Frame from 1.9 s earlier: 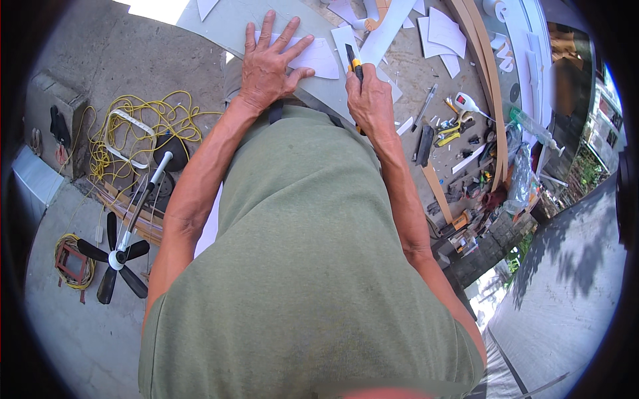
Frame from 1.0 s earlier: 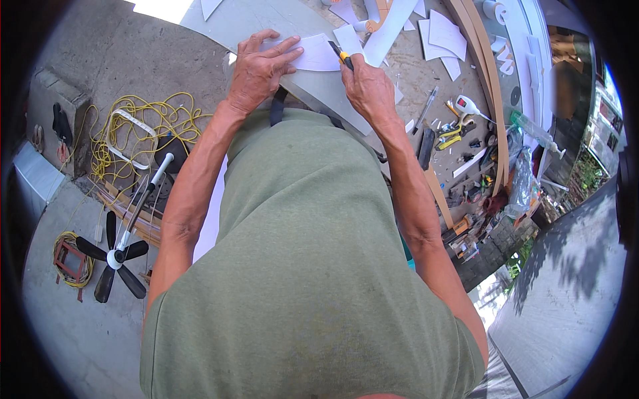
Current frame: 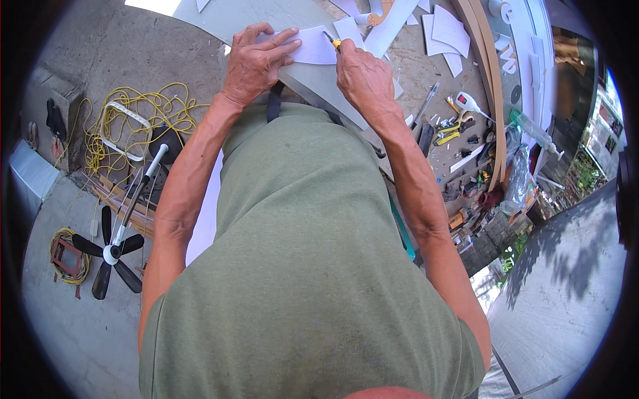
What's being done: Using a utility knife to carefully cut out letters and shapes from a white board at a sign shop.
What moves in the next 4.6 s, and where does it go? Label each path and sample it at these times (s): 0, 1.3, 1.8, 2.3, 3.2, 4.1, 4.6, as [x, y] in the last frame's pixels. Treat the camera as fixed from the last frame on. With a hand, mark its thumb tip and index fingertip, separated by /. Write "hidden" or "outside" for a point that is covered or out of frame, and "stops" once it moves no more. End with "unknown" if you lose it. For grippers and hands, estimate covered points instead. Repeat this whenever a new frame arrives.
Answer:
black and yellow utility knife: [339, 47] [336, 53] [329, 46] [327, 44] [333, 38] [330, 41] [326, 36]
left hand: [290, 59]/[300, 43] [301, 73]/[295, 48] [296, 79]/[292, 46] stops
right hand: [347, 61]/[351, 60] [327, 58]/[339, 62] [319, 50]/[333, 50] [321, 52]/[334, 51] [331, 45]/[342, 41] stops

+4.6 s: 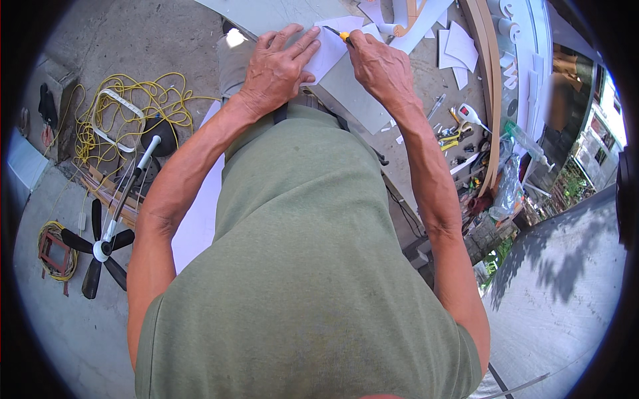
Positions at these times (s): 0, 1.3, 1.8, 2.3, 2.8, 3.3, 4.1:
black and yellow utility knife: [347, 39] [337, 44] [336, 47] [342, 40] [335, 47] [336, 50] [336, 56]
right hand: [350, 46]/[359, 45] [335, 54]/[347, 57] [334, 62]/[344, 62] [341, 47]/[354, 52] [333, 63]/[344, 62] [330, 60]/[344, 61] [331, 66]/[344, 68]

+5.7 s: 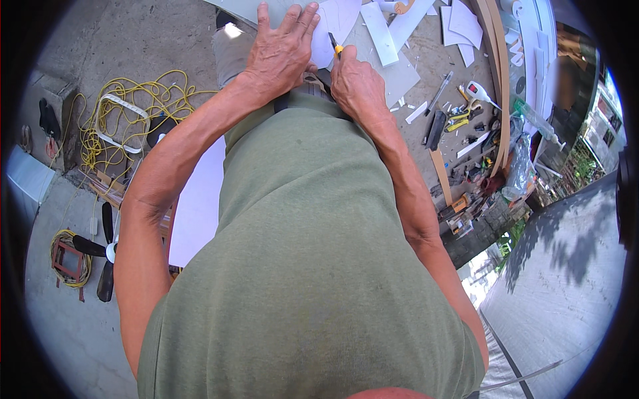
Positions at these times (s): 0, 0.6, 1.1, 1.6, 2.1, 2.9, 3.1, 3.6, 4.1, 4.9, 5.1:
black and yellow utility knife: [339, 52] [339, 56] [338, 59] [337, 63] [336, 67] [336, 70] [340, 66] [348, 64] [348, 63] [345, 70] [344, 69]
curved white board piece: hidden hidden [327, 28] [327, 28] [327, 29] [321, 35] [319, 35] [321, 32] [317, 39] stops

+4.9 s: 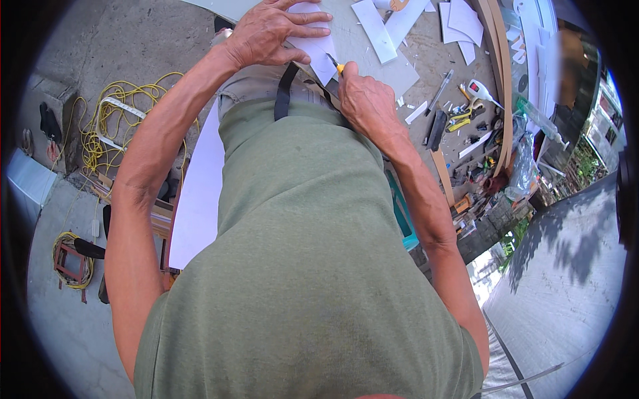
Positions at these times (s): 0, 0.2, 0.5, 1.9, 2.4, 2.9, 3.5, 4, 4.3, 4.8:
black and yellow utility knife: [340, 70] [340, 69] [340, 70] [337, 75] [337, 75] [356, 60] [355, 63] [350, 65] stops
left hand: [301, 60]/[323, 31] [299, 60]/[323, 31] [300, 60]/[323, 32] [300, 57]/[327, 33] [307, 61]/[330, 33] [306, 61]/[319, 31] [309, 63]/[317, 33] [310, 61]/[321, 33] [311, 61]/[318, 35] [314, 67]/[319, 41]
right hand: [345, 83]/[354, 84] [345, 84]/[354, 84] [343, 85]/[353, 85] [334, 85]/[345, 90] [333, 85]/[345, 90] [361, 68]/[370, 70] [353, 72]/[365, 75] [346, 73]/[360, 78] [346, 78]/[357, 82] [344, 72]/[358, 78]

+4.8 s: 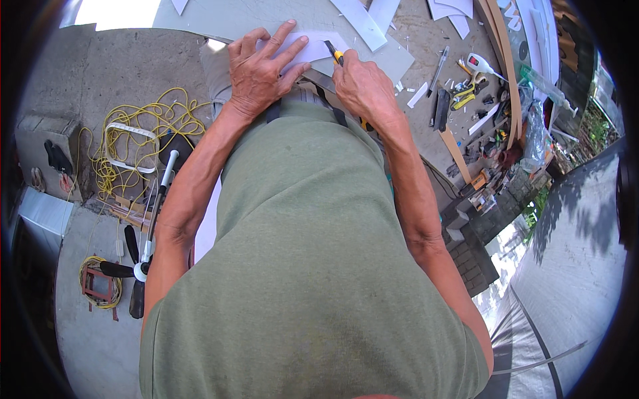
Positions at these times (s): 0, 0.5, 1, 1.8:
curved white board piece: [309, 48] [309, 47] [310, 48] [320, 53]
left hand: [306, 66]/[305, 40] [306, 66]/[306, 40] [307, 68]/[306, 42] [312, 91]/[314, 51]
right hand: [337, 67]/[352, 70] [328, 72]/[341, 75] [328, 76]/[338, 80] [336, 72]/[350, 72]

